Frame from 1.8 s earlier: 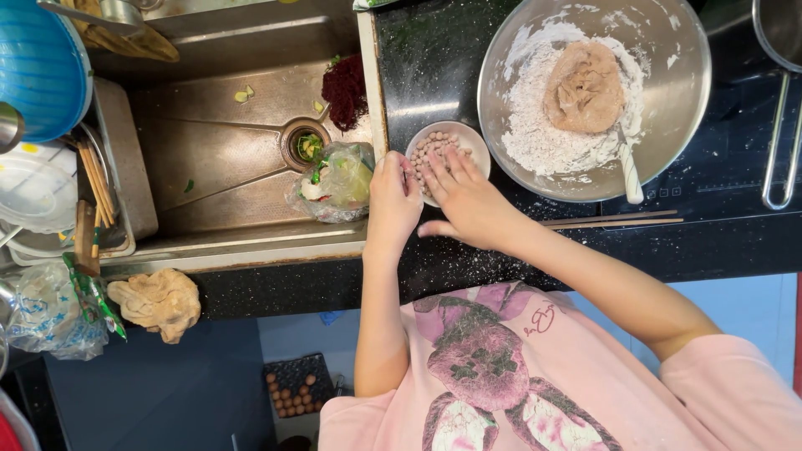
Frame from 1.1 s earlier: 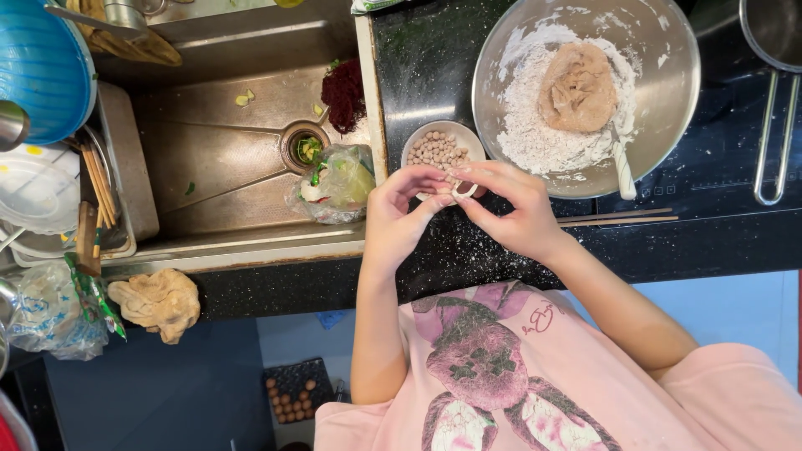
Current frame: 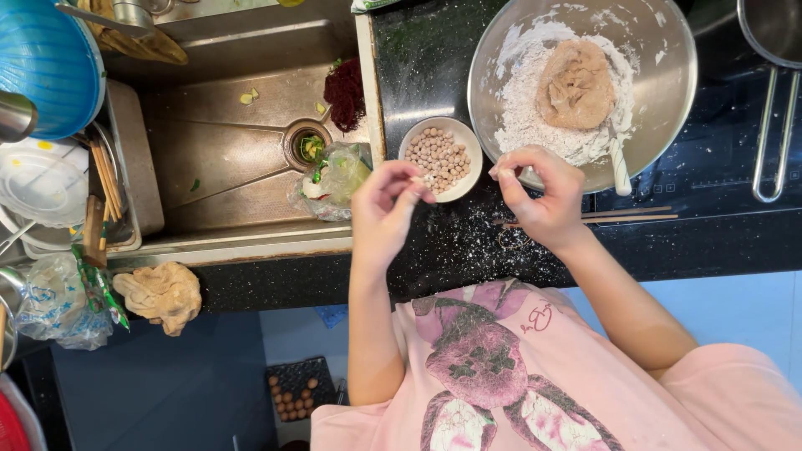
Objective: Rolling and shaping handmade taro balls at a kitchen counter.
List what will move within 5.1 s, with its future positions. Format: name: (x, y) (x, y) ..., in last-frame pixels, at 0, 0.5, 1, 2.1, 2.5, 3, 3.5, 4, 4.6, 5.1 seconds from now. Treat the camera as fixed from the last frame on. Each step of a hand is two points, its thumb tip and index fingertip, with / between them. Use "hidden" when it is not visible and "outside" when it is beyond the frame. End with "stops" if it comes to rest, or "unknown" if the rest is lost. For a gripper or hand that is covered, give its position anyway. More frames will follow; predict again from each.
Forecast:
small piece of taro dough: (495, 172) (484, 168) (486, 164) (481, 179) (476, 182) (482, 179) (496, 164) (484, 174) (487, 177) (483, 197)
left hand: (423, 182)/(423, 175) (429, 173)/(428, 165) (422, 167)/(426, 157) (480, 194)/(477, 170) (461, 183)/(461, 177) (432, 177)/(428, 176) (434, 179)/(435, 177) (441, 180)/(444, 171) (444, 175)/(445, 174) (478, 203)/(484, 181)
right hand: (500, 175)/(500, 170) (486, 175)/(487, 163) (489, 172)/(487, 160) (483, 181)/(484, 178) (482, 183)/(480, 183) (490, 172)/(487, 172) (498, 163)/(489, 159) (486, 177)/(487, 166) (482, 187)/(487, 169) (484, 191)/(482, 183)

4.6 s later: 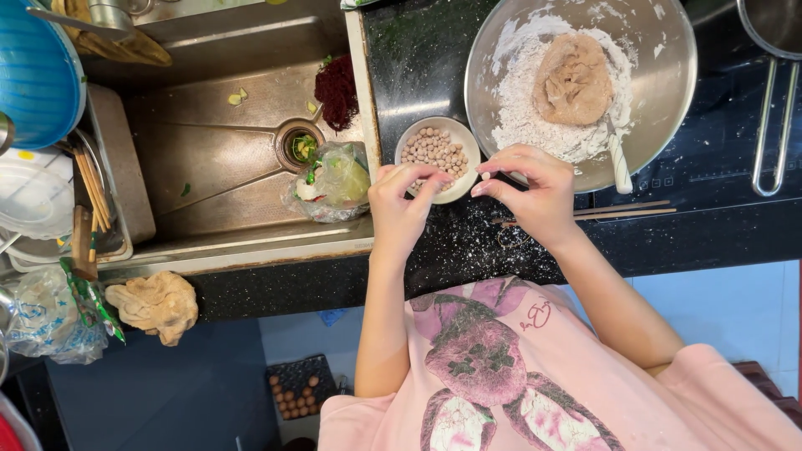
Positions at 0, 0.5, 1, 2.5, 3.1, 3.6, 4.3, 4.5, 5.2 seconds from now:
small piece of taro dough: (485, 177) (481, 198) (448, 189) (447, 199) (442, 192) (450, 192) (450, 188) hidden hidden
left hand: (441, 176)/(442, 174) (476, 204)/(482, 182) (446, 183)/(445, 182) (446, 187)/(449, 185) (439, 182)/(436, 178) (440, 184)/(437, 185) (438, 181)/(439, 179) (430, 170)/(439, 161) (410, 167)/(425, 167)
right hand: (480, 187)/(484, 168) (482, 190)/(480, 182) (514, 180)/(483, 176) (503, 170)/(489, 168) (499, 171)/(489, 167) (499, 171)/(488, 167) (503, 172)/(493, 166) (504, 174)/(493, 168) (511, 148)/(504, 146)

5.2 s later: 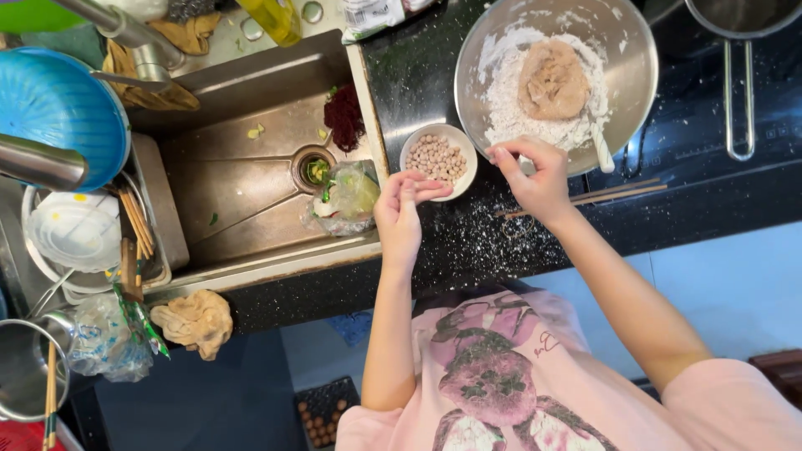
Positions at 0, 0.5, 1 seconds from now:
left hand: (410, 179)/(424, 178) (422, 192)/(426, 181) (420, 180)/(427, 165)
right hand: (501, 153)/(495, 152) (500, 158)/(497, 155) (497, 170)/(494, 166)

